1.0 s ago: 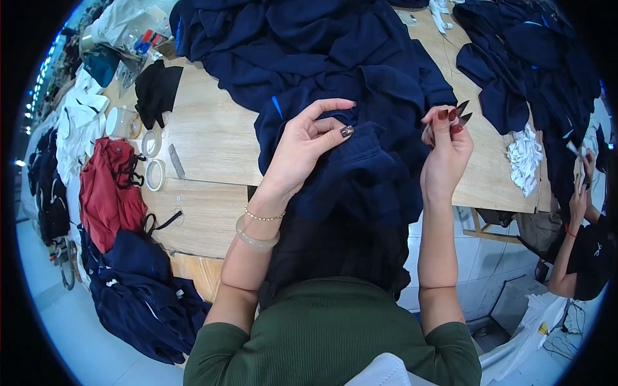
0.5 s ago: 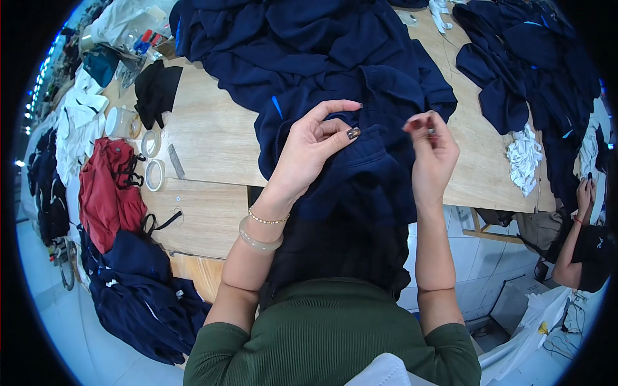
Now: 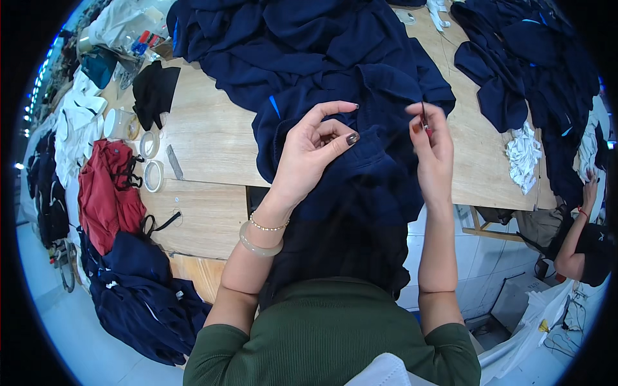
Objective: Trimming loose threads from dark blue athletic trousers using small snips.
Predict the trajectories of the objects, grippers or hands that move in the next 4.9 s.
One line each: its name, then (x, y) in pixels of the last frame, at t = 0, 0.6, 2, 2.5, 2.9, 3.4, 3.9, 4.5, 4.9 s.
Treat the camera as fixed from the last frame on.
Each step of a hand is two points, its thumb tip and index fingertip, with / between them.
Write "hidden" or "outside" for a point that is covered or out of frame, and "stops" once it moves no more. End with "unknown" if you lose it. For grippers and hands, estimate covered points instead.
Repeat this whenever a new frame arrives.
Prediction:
small red-handled thread snips: (425, 122) (398, 134) (383, 145) (383, 150) (414, 139) (420, 137) (416, 129) (403, 144) (395, 141)
right hand: (413, 118)/(409, 114) (388, 148)/(396, 123) (368, 149)/(369, 134) (378, 148)/(372, 132) (395, 138)/(392, 123) (402, 135)/(400, 124) (394, 128)/(395, 124) (399, 152)/(410, 143) (392, 149)/(406, 138)

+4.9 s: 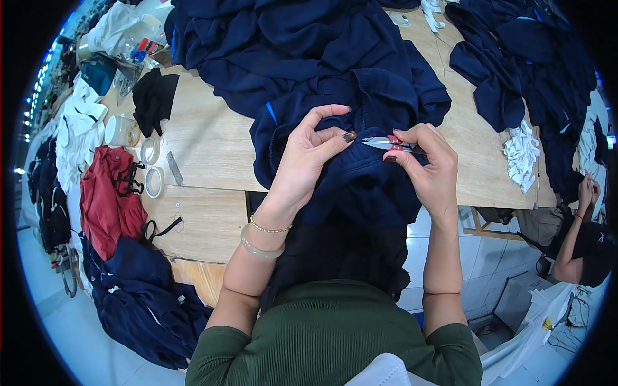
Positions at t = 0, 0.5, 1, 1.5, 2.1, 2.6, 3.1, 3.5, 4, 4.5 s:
small red-handled thread snips: (390, 144) (391, 144) (408, 123) (420, 103) (387, 142) (391, 140) (387, 140) (380, 143) (385, 142) (454, 136)
left hand: (351, 137)/(347, 110) (350, 139)/(346, 111) (352, 138)/(348, 110) (348, 140)/(344, 105) (349, 139)/(344, 105) (346, 138)/(342, 106) (350, 141)/(344, 106) (351, 141)/(346, 107) (348, 139)/(343, 105) (336, 139)/(335, 112)
right hand: (387, 152)/(400, 141) (388, 154)/(399, 140) (403, 130)/(412, 123) (412, 107)/(408, 109) (384, 151)/(391, 132) (385, 150)/(393, 132) (385, 152)/(394, 129) (377, 155)/(385, 131) (385, 151)/(391, 130) (460, 141)/(442, 116)

